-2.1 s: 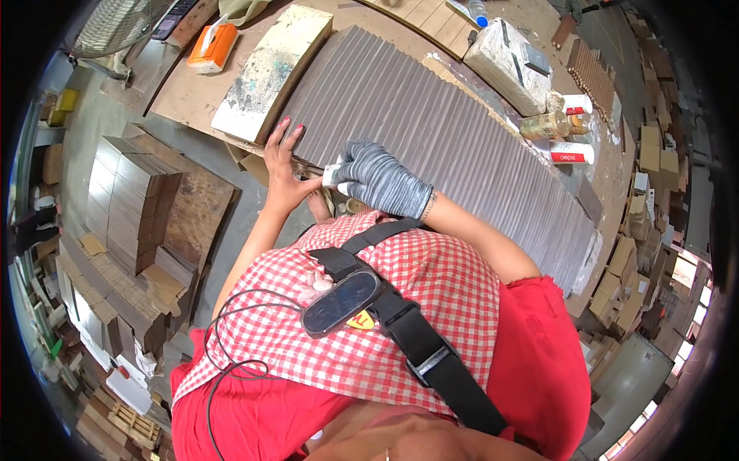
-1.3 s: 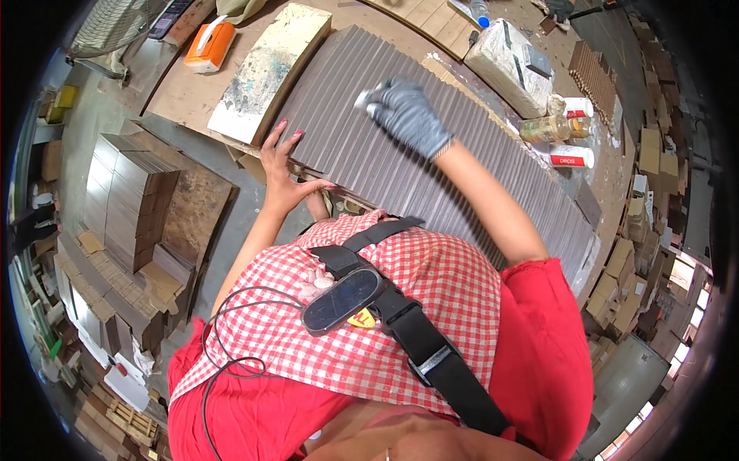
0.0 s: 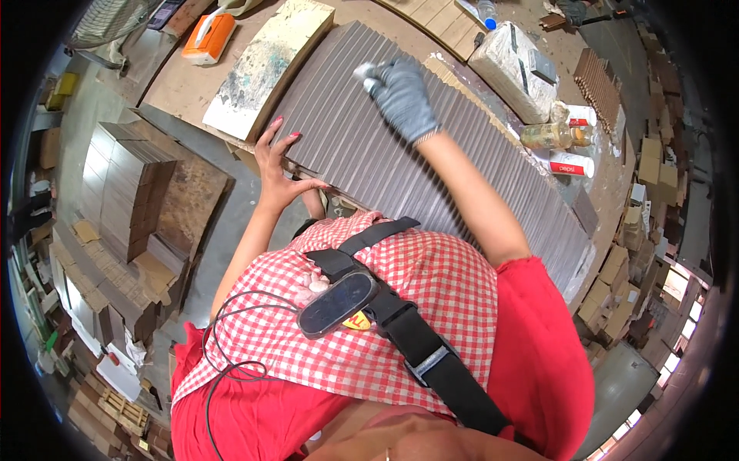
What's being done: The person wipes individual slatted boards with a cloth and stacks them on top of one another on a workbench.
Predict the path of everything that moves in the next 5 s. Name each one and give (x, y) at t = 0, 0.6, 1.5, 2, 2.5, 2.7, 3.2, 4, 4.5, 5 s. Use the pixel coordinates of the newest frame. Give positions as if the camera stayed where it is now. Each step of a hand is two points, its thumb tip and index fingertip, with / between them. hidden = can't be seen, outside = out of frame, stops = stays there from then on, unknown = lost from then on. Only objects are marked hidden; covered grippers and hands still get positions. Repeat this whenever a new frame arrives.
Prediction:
small white sanding block: (363, 73) (360, 75) (328, 133) (324, 144) (347, 94) (313, 146) (380, 33) (348, 67) (345, 71) (287, 148)
right hand: (367, 80)/(371, 69) (358, 85)/(362, 82) (335, 150)/(336, 138) (333, 163)/(331, 148) (347, 110)/(351, 98) (320, 159)/(318, 147) (381, 38)/(385, 29) (345, 76)/(353, 74) (346, 77)/(351, 72) (300, 166)/(298, 152)

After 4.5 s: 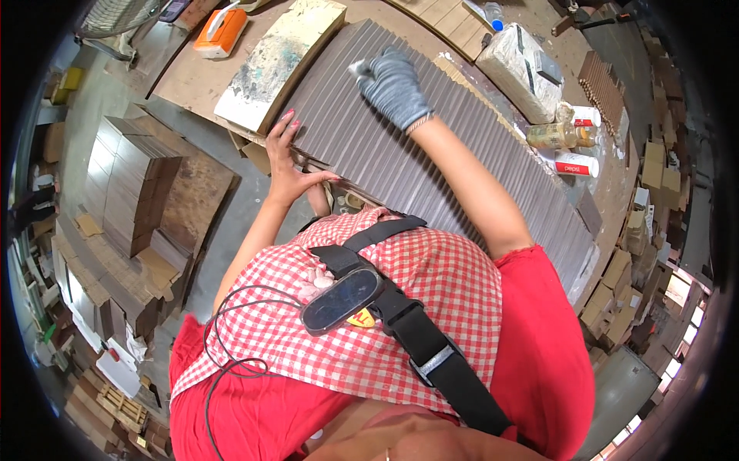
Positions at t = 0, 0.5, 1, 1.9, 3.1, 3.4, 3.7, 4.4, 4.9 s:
small white sanding block: (357, 69) (299, 141) (299, 139) (365, 35) (319, 124) (293, 137) (331, 77) (295, 139) (300, 131)
right hand: (358, 75)/(363, 70) (312, 160)/(310, 146) (311, 152)/(306, 142) (370, 45)/(370, 38) (332, 136)/(327, 126) (304, 151)/(301, 140) (334, 90)/(328, 84) (304, 146)/(304, 140) (311, 138)/(312, 133)

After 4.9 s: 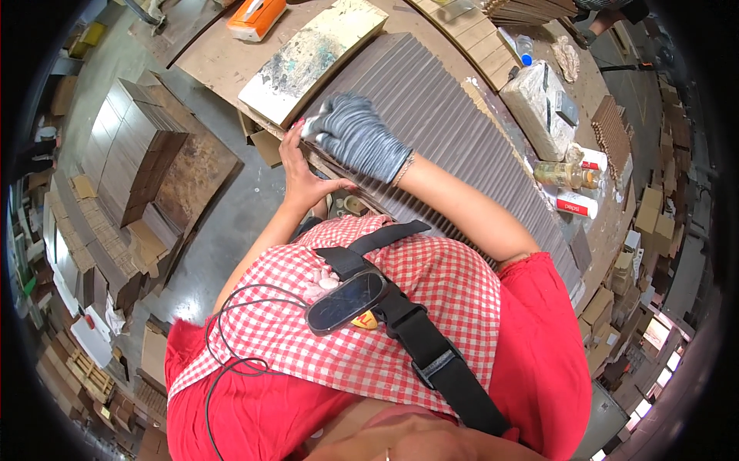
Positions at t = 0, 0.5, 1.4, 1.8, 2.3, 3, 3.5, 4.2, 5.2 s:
small white sanding block: (311, 128) (414, 23) (355, 86) (305, 151) (341, 171) (425, 165) (470, 94) (461, 108) (400, 206)
right hand: (321, 136)/(321, 132) (411, 24)/(413, 20) (355, 93)/(356, 90) (318, 162)/(318, 150) (350, 181)/(346, 164) (420, 178)/(423, 163) (467, 105)/(470, 95) (459, 112)/(461, 107) (398, 221)/(398, 204)

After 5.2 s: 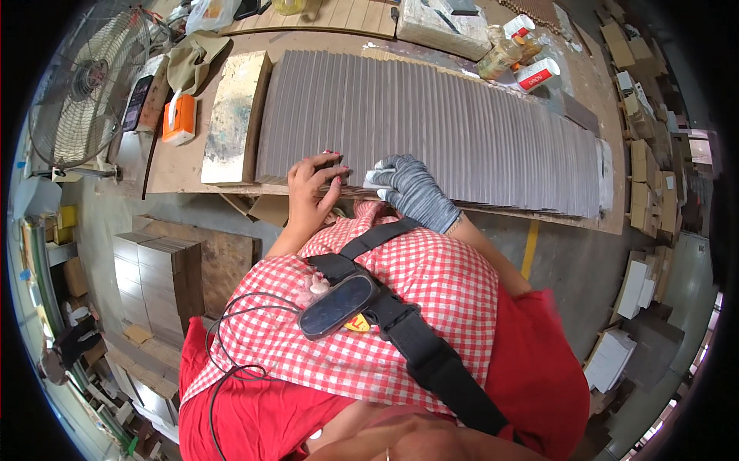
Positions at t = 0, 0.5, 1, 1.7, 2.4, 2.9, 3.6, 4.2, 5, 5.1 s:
small white sanding block: (375, 179) (404, 171) (402, 139) (359, 163) (349, 94) (330, 59) (312, 161) (403, 160) (429, 115) (428, 90)
left hand: (336, 182)/(342, 171) (330, 184)/(337, 170) (265, 125)/(266, 109) (269, 132)/(257, 119) (266, 134)/(257, 123) (259, 134)/(255, 123) (222, 158)/(226, 143) (343, 102)/(337, 85) (338, 132)/(331, 107) (336, 133)/(330, 108)
right hand: (382, 192)/(373, 178) (408, 171)/(404, 164) (405, 154)/(399, 142) (365, 176)/(358, 165) (354, 104)/(346, 97) (330, 64)/(329, 56) (321, 172)/(310, 163) (402, 174)/(405, 156) (433, 123)/(432, 110) (432, 99)/(429, 89)

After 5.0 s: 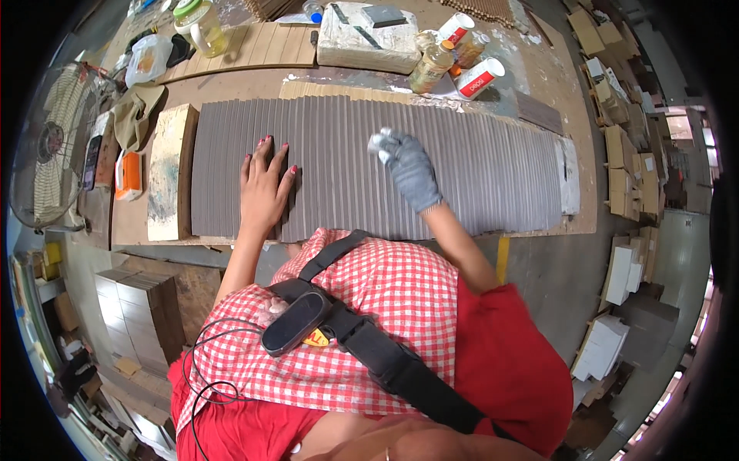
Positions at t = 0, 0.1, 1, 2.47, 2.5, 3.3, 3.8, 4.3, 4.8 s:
small white sanding block: (378, 143) (375, 118) (395, 226) (349, 87) (352, 88) (445, 132) (351, 85) (359, 87) (359, 87)
stained white cloth: hidden hidden hidden hidden hidden hidden (434, 95) (434, 95) (417, 101)
left hand: (290, 171)/(281, 146) (289, 172)/(281, 147) (289, 167)/(283, 142) (284, 165)/(278, 143) (285, 164)/(278, 142) (260, 174)/(255, 145) (247, 182)/(245, 155) (252, 182)/(246, 155) (254, 171)/(249, 146)
right hand: (383, 150)/(380, 137) (380, 126)/(376, 117) (396, 238)/(392, 223) (348, 90)/(345, 82) (349, 93)/(348, 85) (442, 131)/(438, 123) (342, 86)/(354, 81) (417, 109)/(423, 107) (405, 110)/(412, 102)

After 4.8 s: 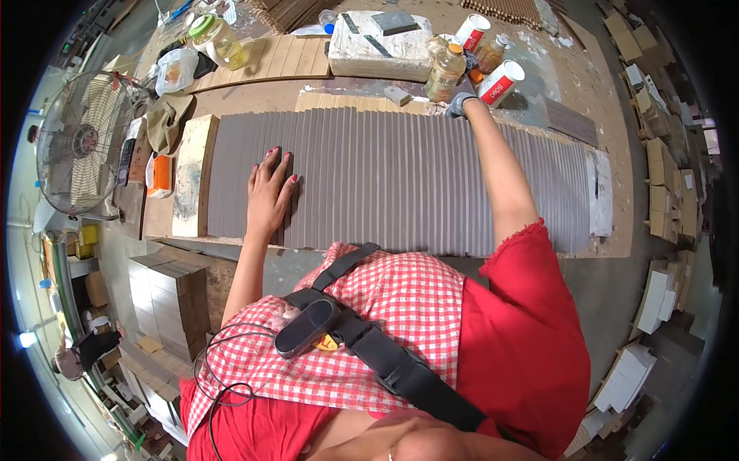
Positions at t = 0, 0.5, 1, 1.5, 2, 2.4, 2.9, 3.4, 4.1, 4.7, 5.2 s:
stained white cloth: (439, 109) (464, 96) (456, 261) (502, 368) (578, 236) (598, 183) (557, 181) (578, 175) (573, 119) (458, 49) (459, 49)
left hand: (292, 179)/(287, 156) (284, 180)/(281, 157) (291, 168)/(285, 146) (289, 163)/(284, 142) (268, 169)/(266, 153) (246, 174)/(242, 162) (249, 174)/(244, 162) (250, 172)/(244, 161) (252, 172)/(244, 162) (263, 174)/(251, 166) (259, 171)/(249, 163)
right hand: (447, 115)/(454, 107) (455, 86)/(465, 70) (439, 215)/(445, 200) (515, 234)/(518, 226) (513, 174)/(522, 159) (504, 175)/(497, 163) (475, 178)/(475, 148) (471, 151)/(465, 139) (481, 85)/(472, 80) (430, 50)/(426, 42) (427, 56)/(431, 48)

